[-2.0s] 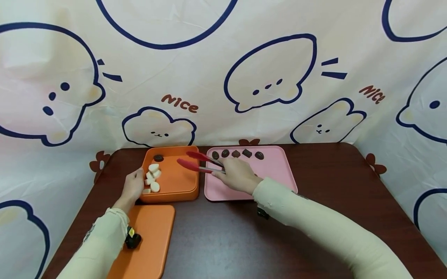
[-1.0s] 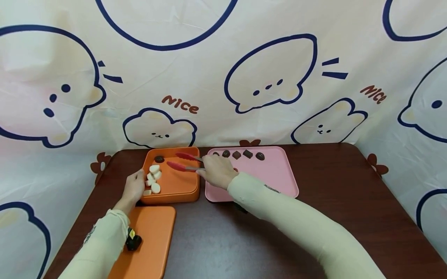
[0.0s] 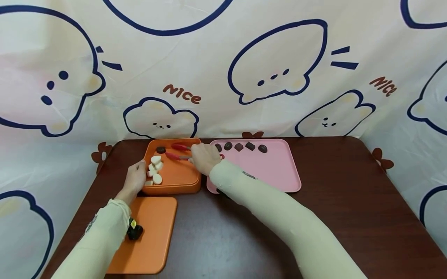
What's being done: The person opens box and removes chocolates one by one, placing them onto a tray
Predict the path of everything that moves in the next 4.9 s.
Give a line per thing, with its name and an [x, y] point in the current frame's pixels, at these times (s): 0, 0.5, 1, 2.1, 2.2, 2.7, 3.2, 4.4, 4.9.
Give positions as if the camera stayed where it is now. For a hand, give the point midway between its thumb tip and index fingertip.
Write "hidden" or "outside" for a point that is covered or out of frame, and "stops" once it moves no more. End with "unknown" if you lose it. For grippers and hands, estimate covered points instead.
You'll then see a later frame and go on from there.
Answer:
red-tipped metal tongs: [187, 153] [180, 154] [178, 154] [186, 157] [186, 157] [192, 158] [197, 159] [226, 163] [245, 166]
oval dark chocolate: [161, 150] [161, 150] [158, 151] [163, 151] [163, 151] [168, 152] [171, 152] [200, 153] [218, 155]
right hand: [187, 160] [180, 161] [178, 161] [189, 163] [189, 163] [195, 163] [201, 164] [232, 168] [251, 172]

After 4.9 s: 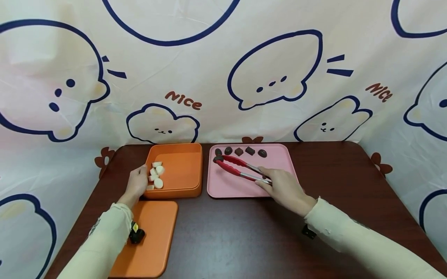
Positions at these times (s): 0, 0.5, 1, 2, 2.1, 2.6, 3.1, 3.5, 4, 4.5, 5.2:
red-tipped metal tongs: [244, 170] [261, 171] [275, 168] [293, 162] [293, 162] [295, 162] [290, 161] [276, 161] [258, 165] [244, 167] [222, 169]
oval dark chocolate: [218, 159] [235, 158] [250, 154] [272, 149] stops
right hand: [251, 175] [268, 179] [282, 176] [299, 169] [299, 170] [300, 170] [293, 167] [282, 168] [264, 173] [251, 174] [229, 174]

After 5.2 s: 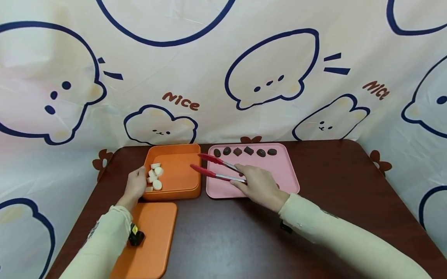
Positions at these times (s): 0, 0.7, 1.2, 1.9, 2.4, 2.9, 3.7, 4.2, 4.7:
red-tipped metal tongs: [221, 170] [202, 169] [191, 168] [182, 168] [178, 166] [175, 164] [175, 162] [177, 161] [182, 160]
small white chocolate: [156, 165] [156, 165] [156, 165] [156, 165] [156, 165] [156, 165] [156, 161] [157, 158] [163, 157]
right hand: [227, 174] [208, 175] [197, 173] [188, 176] [182, 173] [178, 170] [179, 168] [181, 168] [186, 167]

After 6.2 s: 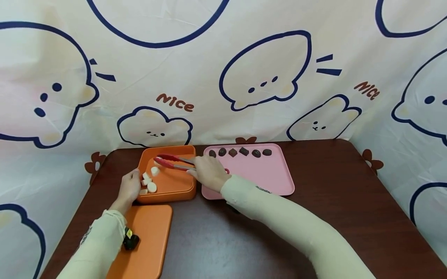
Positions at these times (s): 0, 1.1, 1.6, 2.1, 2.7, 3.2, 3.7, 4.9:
red-tipped metal tongs: [180, 164] [186, 173] [187, 170] [201, 168] [225, 169] [236, 178] [237, 181] [240, 176]
small white chocolate: [159, 157] [167, 171] [163, 164] [175, 157] [198, 158] [211, 168] [212, 172] hidden
right hand: [184, 168] [191, 179] [192, 175] [208, 176] [230, 179] [240, 186] [241, 190] [246, 185]

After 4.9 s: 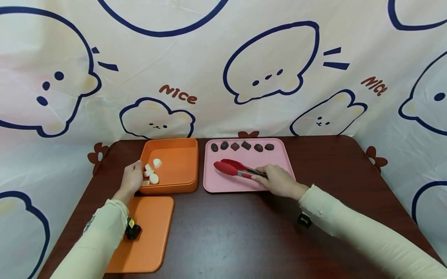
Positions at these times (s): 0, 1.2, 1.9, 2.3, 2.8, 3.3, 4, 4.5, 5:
red-tipped metal tongs: [242, 170] [220, 160] [201, 161] [189, 163] [179, 163] [175, 165] [178, 162] [188, 161] [208, 162]
rounded white chocolate: [157, 163] [157, 163] [157, 163] [157, 163] [157, 163] [157, 163] [156, 156] [164, 154] [184, 152]
right hand: [248, 180] [226, 169] [209, 170] [196, 169] [183, 171] [177, 171] [183, 169] [193, 167] [214, 171]

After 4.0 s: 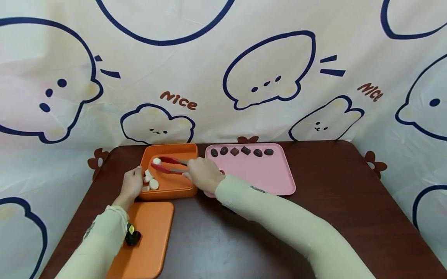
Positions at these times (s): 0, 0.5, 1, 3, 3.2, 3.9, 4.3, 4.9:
red-tipped metal tongs: [178, 167] [188, 166] [208, 166] [248, 173] [245, 171] [228, 166] [213, 167] [193, 173]
rounded white chocolate: [156, 161] [164, 159] [184, 157] [228, 169] [228, 169] [228, 169] hidden hidden
right hand: [183, 174] [193, 171] [214, 175] [253, 181] [251, 179] [235, 173] [221, 175] [202, 181]

